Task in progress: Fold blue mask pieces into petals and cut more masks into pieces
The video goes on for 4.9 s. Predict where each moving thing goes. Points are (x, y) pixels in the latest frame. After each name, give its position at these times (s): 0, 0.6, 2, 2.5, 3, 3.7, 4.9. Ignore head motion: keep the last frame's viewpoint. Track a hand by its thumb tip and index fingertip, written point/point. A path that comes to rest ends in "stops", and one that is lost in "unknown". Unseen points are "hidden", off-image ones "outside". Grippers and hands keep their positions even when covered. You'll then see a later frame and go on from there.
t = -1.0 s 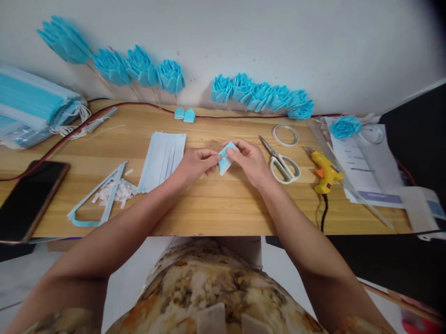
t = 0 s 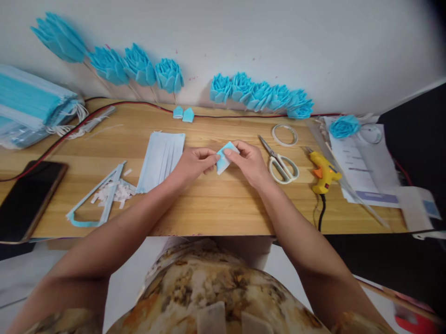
folded blue mask piece: (225, 156) (224, 152) (217, 160) (218, 156) (223, 153) stops
left hand: (223, 157)/(219, 163) (222, 152)/(218, 161) (219, 150)/(217, 158) (217, 150)/(216, 159) (217, 147)/(215, 157) (221, 148)/(215, 159) (224, 153)/(219, 158)
right hand: (223, 151)/(224, 155) (220, 158)/(221, 151) (226, 158)/(220, 157) (218, 155)/(220, 159) (223, 154)/(227, 159) (223, 152)/(228, 161) (220, 155)/(229, 163)

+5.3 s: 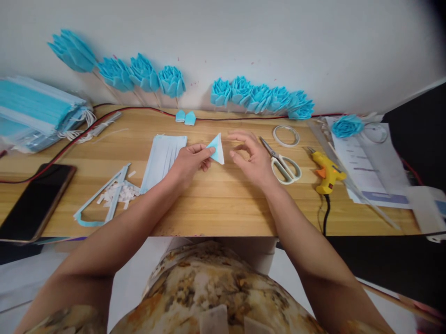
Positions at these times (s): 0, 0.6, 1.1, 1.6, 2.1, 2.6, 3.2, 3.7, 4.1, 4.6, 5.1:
folded blue mask piece: (217, 149) (218, 147) (219, 147) (220, 149) (223, 157) (220, 157) (222, 155) (219, 153) (220, 156) (219, 153) (222, 149)
left hand: (218, 149)/(211, 158) (219, 150)/(213, 159) (222, 152)/(213, 160) (222, 154)/(215, 161) (224, 160)/(217, 166) (224, 158)/(217, 163) (226, 155)/(218, 162) (222, 153)/(216, 158) (224, 157)/(218, 162) (222, 155)/(216, 160) (222, 151)/(215, 161)
right hand: (230, 153)/(224, 142) (220, 158)/(219, 159) (220, 156)/(224, 154) (219, 158)/(219, 142) (222, 155)/(223, 153) (227, 154)/(219, 154) (229, 153)/(215, 154) (230, 146)/(222, 143) (224, 151)/(225, 158) (223, 151)/(226, 158) (227, 148)/(230, 156)

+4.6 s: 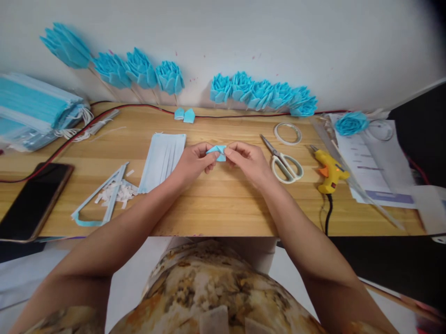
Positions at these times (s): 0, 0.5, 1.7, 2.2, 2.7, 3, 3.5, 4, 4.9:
folded blue mask piece: (218, 152) (222, 148) (225, 141) (226, 142) (228, 142) (230, 149) (244, 144) (237, 146) (244, 156)
thin white tape roll: (288, 134) (288, 134) (288, 134) (288, 134) (288, 134) (288, 134) (288, 134) (288, 134) (268, 140)
right hand: (223, 150)/(225, 157) (227, 147)/(230, 154) (229, 139)/(231, 146) (231, 142)/(232, 148) (235, 139)/(234, 147) (242, 146)/(241, 155) (252, 144)/(251, 153) (245, 146)/(247, 155) (283, 148)/(277, 150)

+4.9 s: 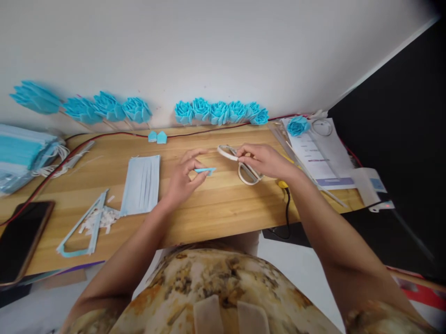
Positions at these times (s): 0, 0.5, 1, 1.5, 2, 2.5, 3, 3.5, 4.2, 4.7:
folded blue mask piece: (205, 171) (209, 179) (211, 179) (200, 173) (193, 165) (193, 164) (198, 168) (204, 175) stops
thin white tape roll: (228, 152) (211, 161) (211, 161) (204, 157) (201, 152) (201, 154) (206, 153) (210, 159) (209, 162) (214, 162)
white-handled scissors: (247, 171) (247, 171) (247, 171) (247, 171) (243, 163) (242, 186) (239, 186) (241, 178) (240, 186) (261, 162)
left hand: (208, 171)/(205, 174) (208, 177)/(212, 179) (209, 178)/(212, 182) (201, 171)/(203, 175) (197, 166)/(196, 169) (197, 163)/(193, 165) (203, 169)/(200, 171) (208, 177)/(208, 178) stops
right hand: (239, 158)/(236, 160) (232, 167)/(229, 160) (233, 165)/(229, 170) (250, 153)/(242, 152) (242, 167)/(244, 157) (256, 189)/(226, 176) (264, 179)/(227, 184) (260, 160)/(228, 173) (247, 178)/(226, 183) (258, 177)/(249, 157)

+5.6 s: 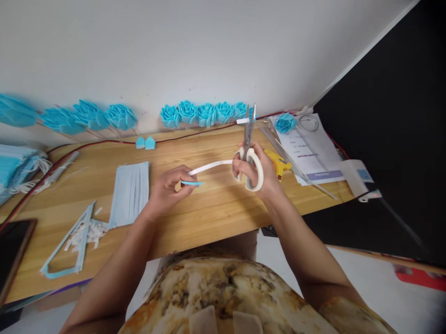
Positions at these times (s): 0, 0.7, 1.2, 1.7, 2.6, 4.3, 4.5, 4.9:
folded blue mask piece: (192, 184) (188, 179) (189, 180) (188, 178) (168, 163) (161, 162) (161, 163) (156, 170)
thin white tape roll: (202, 169) (197, 161) (197, 163) (196, 163) (187, 156) (228, 143) stops
white-handled scissors: (249, 156) (237, 192) (238, 185) (237, 189) (207, 195) (205, 198) stops
left hand: (196, 184)/(195, 188) (193, 179)/(191, 182) (195, 182)/(192, 183) (194, 178)/(191, 182) (174, 163)/(168, 167) (167, 159)/(163, 165) (165, 161)/(160, 165) (160, 168)/(156, 173)
right hand: (232, 159)/(238, 147) (243, 172)/(214, 189) (241, 165)/(221, 183) (240, 173)/(221, 189) (206, 196)/(205, 199) unknown

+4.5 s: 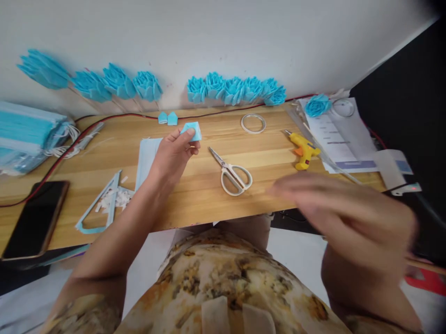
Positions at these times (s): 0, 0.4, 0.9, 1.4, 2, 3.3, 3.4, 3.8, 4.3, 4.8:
folded blue mask piece: (192, 132) (186, 139) (198, 149) (200, 150) (200, 150) (198, 148) (198, 148) (201, 148) (204, 150) (203, 152)
yellow hot glue gun: (304, 150) (304, 150) (302, 148) (301, 145) (302, 147) (290, 145) stops
left hand: (197, 129)/(190, 135) (192, 137)/(185, 143) (205, 148)/(200, 152) (205, 147)/(202, 152) (206, 148)/(203, 152) (202, 145)/(200, 151) (204, 146)/(200, 153) (196, 137)/(200, 147) (202, 142)/(201, 152) (208, 151)/(201, 158)
right hand: (301, 240)/(293, 230) (325, 157)/(326, 148) (299, 161)/(315, 143) (298, 156)/(312, 142) (304, 165)/(305, 161) (203, 149)/(206, 151) (199, 152)/(207, 154) (203, 151)/(213, 153) (206, 153)/(214, 156) (205, 156)/(212, 157)

